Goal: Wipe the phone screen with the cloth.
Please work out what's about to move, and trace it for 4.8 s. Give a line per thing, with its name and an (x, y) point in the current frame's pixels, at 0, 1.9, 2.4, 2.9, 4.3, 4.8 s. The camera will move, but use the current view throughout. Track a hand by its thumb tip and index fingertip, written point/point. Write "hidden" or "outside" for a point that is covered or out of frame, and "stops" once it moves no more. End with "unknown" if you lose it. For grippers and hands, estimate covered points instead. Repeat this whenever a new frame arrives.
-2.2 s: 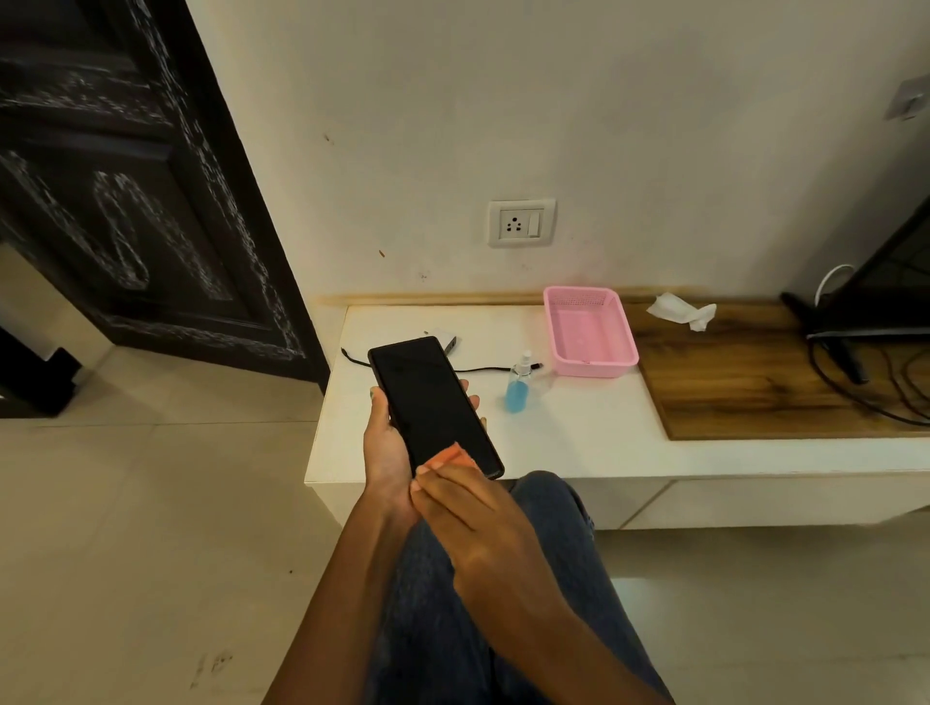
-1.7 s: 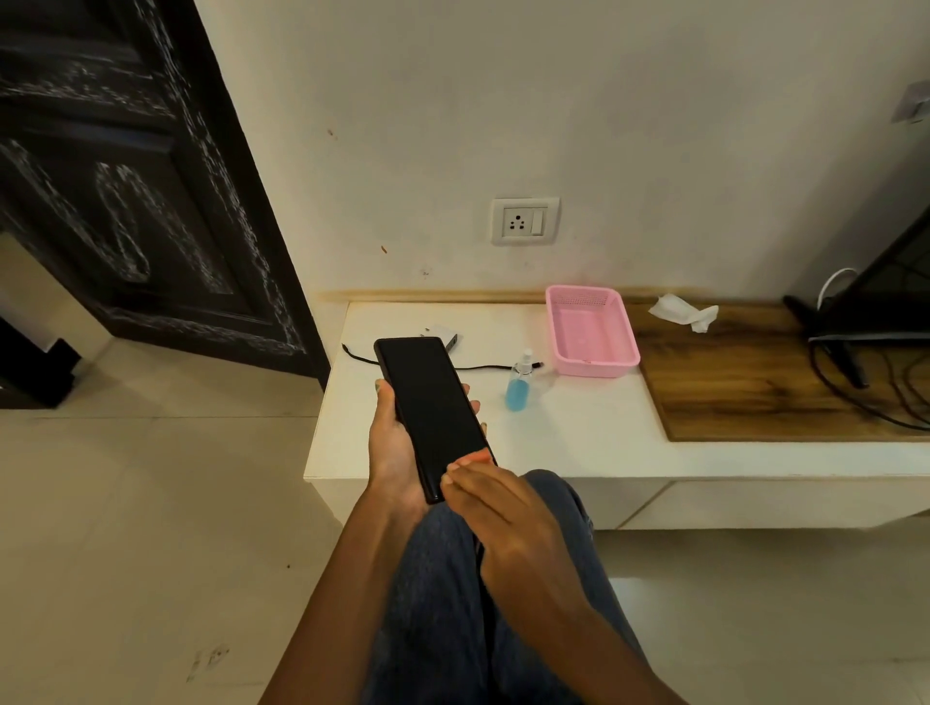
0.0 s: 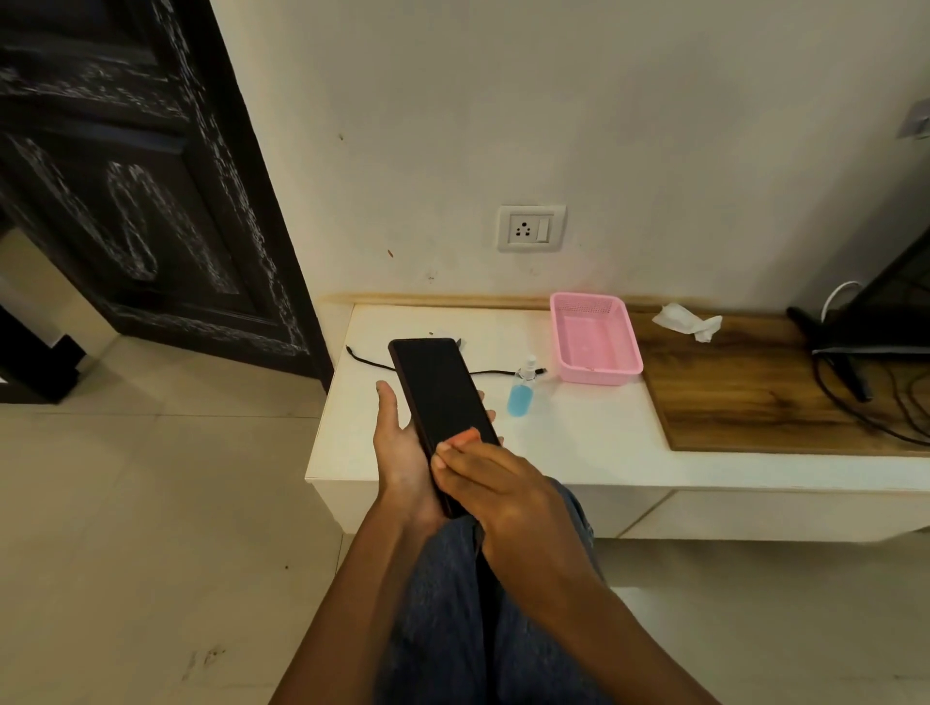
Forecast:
black smartphone: (443, 413) (446, 449) (451, 440) (456, 432) (438, 433) (424, 430)
orange cloth: (461, 439) hidden hidden hidden (479, 454) (486, 484)
right hand: (466, 503)/(442, 472) (416, 387)/(409, 361) (470, 370)/(441, 347) (444, 372)/(434, 347) (529, 496)/(479, 460) (524, 514)/(484, 495)

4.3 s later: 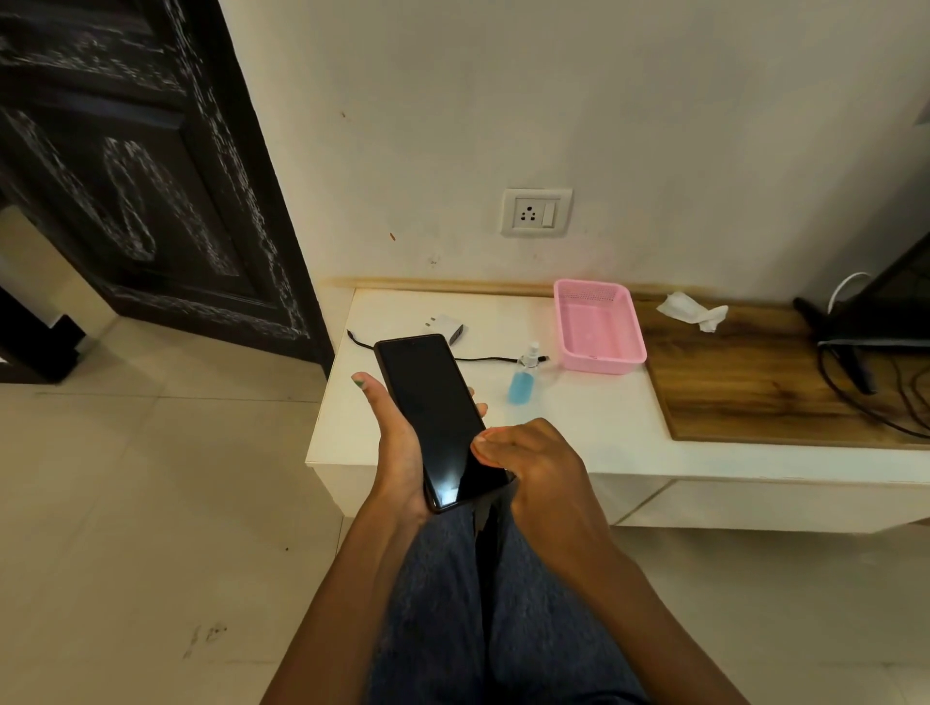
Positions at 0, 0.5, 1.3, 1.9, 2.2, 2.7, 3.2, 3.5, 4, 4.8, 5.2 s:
black smartphone: (440, 419) (426, 415) (423, 416) (428, 419) (436, 419) (462, 421) (505, 435) (488, 446) (497, 439) (476, 420) (466, 411)
orange cloth: (481, 440) (487, 471) (544, 455) (537, 428) (530, 421) (566, 400) (509, 367) (483, 395) (482, 380) (461, 389) (437, 435)
left hand: (364, 371)/(478, 393) (353, 372)/(456, 386) (353, 373)/(447, 380) (358, 376)/(452, 387) (364, 369)/(465, 387) (391, 366)/(499, 398) (457, 381)/(533, 401) (450, 379)/(524, 394) (481, 387)/(535, 395) unknown
right hand: (531, 483)/(481, 446) (526, 501)/(485, 481) (529, 438)/(541, 423) (544, 427)/(528, 418) (556, 422)/(547, 403) (558, 409)/(610, 365) (521, 372)/(500, 356) (525, 488)/(517, 435) (516, 442)/(508, 393) (474, 465)/(473, 413) (484, 483)/(441, 448)

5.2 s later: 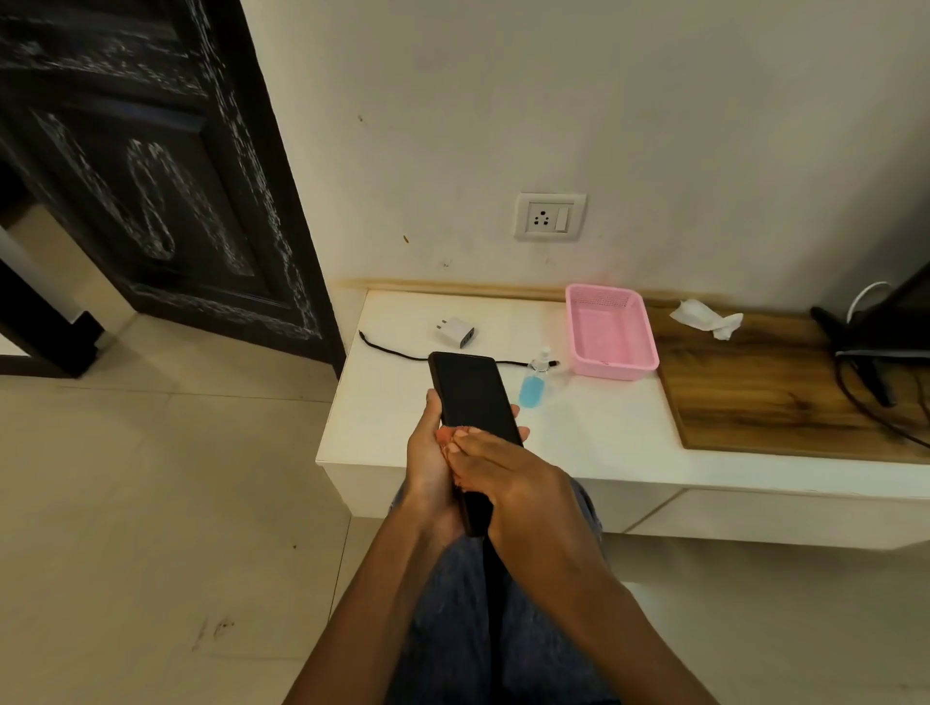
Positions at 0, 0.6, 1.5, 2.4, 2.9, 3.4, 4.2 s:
black smartphone: (477, 414) (469, 414) (512, 443) (481, 415) (475, 421) (458, 397) (446, 404)
orange cloth: (448, 438) (461, 481) (502, 363) (506, 432) (478, 348) (425, 425) (526, 481)
left hand: (433, 389)/(512, 409) (411, 381)/(486, 382) (475, 387)/(540, 403) (432, 365)/(508, 386) (438, 363)/(504, 377) (412, 366)/(486, 386) (401, 355)/(479, 364)
right hand: (493, 487)/(451, 450) (468, 501)/(458, 492) (523, 371)/(503, 350) (526, 462)/(498, 425) (498, 374)/(470, 322) (475, 477)/(438, 430) (566, 509)/(533, 475)

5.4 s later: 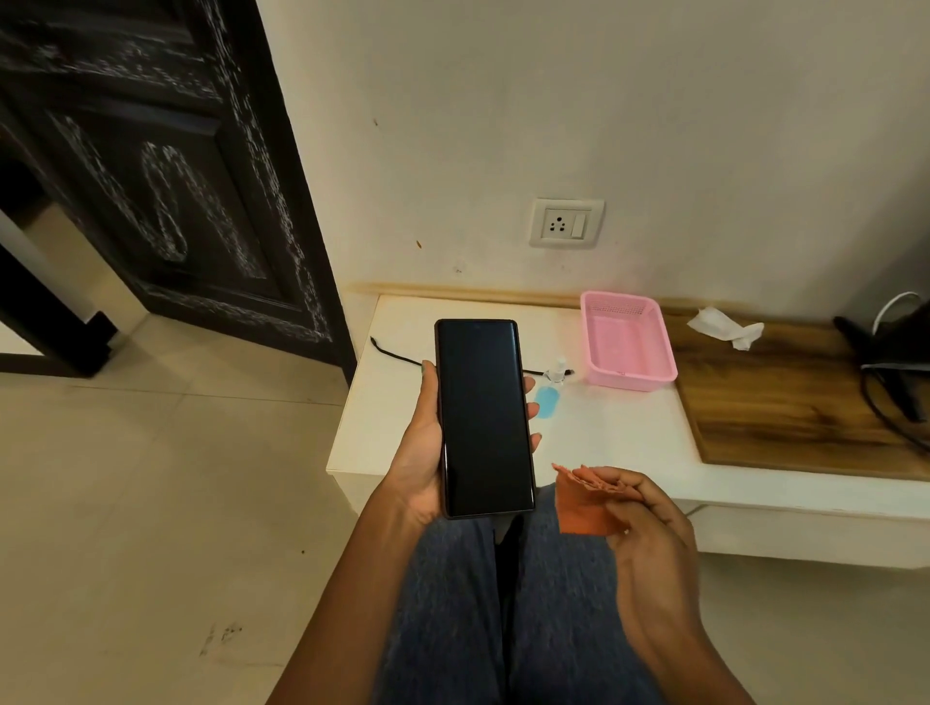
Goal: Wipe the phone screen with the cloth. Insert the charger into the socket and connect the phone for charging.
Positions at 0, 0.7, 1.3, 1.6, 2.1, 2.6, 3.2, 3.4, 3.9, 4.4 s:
orange cloth: (586, 504) (553, 525) (542, 491) (530, 471) (514, 452) (514, 460) (524, 440) (540, 444) (585, 456) (589, 437)
left hand: (439, 364)/(514, 376) (435, 365)/(505, 380) (444, 378)/(478, 387) (443, 384)/(480, 394) (430, 380)/(459, 401) (434, 384)/(454, 404) (501, 408)/(518, 419) (529, 426)/(536, 430) (575, 437)/(565, 433) (567, 424)/(563, 427)
right hand: (609, 495)/(596, 476) (533, 460)/(514, 450) (526, 439)/(512, 432) (517, 434)/(509, 432) (503, 431)/(505, 434) (502, 434)/(504, 445) (526, 421)/(525, 412) (540, 421)/(545, 406) (578, 437)/(589, 424) (601, 429)/(607, 419)

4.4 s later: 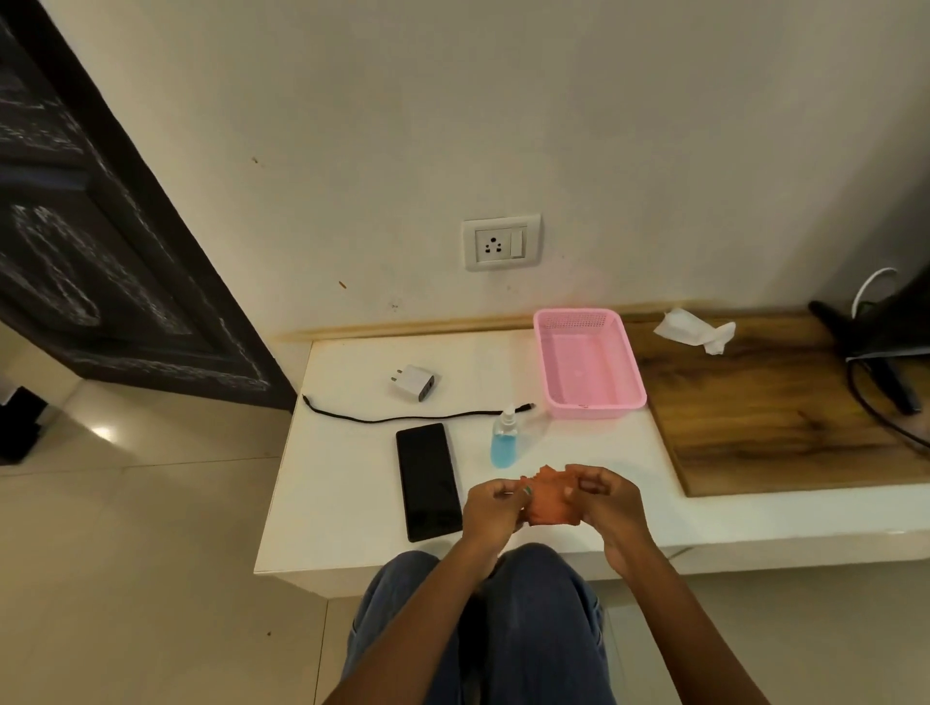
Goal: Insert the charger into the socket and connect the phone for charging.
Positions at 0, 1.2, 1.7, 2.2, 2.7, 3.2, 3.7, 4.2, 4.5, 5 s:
white charger adapter: (416, 382) (416, 382) (414, 379) (354, 426) (326, 470) (326, 468) (240, 459) (229, 457) (236, 476) (163, 533)
black charging cable: (417, 417) (417, 417) (417, 417) (417, 417) (417, 417) (418, 410) (327, 379) outside outside (552, 695)
left hand: (525, 484)/(522, 485) (400, 466)/(413, 459) (379, 440)/(386, 437) (340, 422)/(359, 432) (323, 465)/(330, 481) (325, 462)/(329, 485) (230, 459)/(253, 455) (156, 479)/(276, 447) (110, 545)/(307, 441) (9, 643)/(252, 455)
right hand: (563, 487)/(571, 469) (428, 441)/(414, 432) (408, 394)/(425, 360) (339, 444)/(350, 407) (317, 405)/(326, 393) (302, 363)/(307, 365) (258, 274)/(221, 241) (236, 671)/(205, 648) unknown

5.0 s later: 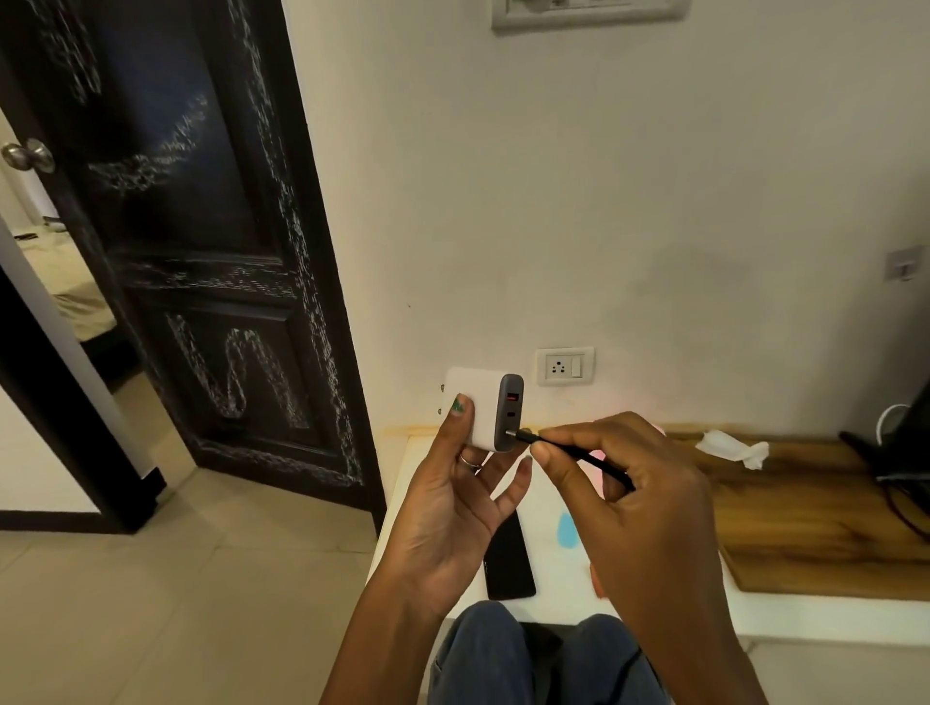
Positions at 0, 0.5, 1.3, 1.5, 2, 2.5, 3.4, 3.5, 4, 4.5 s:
white charger adapter: (484, 408) (485, 411) (495, 430) (501, 441) (530, 438) (540, 393) (555, 380) (555, 380) (557, 379) (556, 372)
black charging cable: (622, 478) (605, 638) (579, 633) (562, 603) (568, 579) (560, 528) (521, 474) stops
left hand: (470, 410)/(497, 400) (475, 420)/(488, 406) (493, 432)/(495, 425) (495, 436)/(493, 437) (534, 428)/(535, 441) (502, 446)/(546, 465) (510, 475)/(522, 465) stops
right hand: (532, 449)/(541, 431) (531, 459)/(535, 450) (511, 485)/(520, 484) (523, 480)/(539, 459) (506, 475)/(542, 417) (523, 421)/(550, 396) (542, 392)/(558, 387) (543, 393)/(558, 387) (542, 389)/(560, 385) (545, 383)/(562, 386)

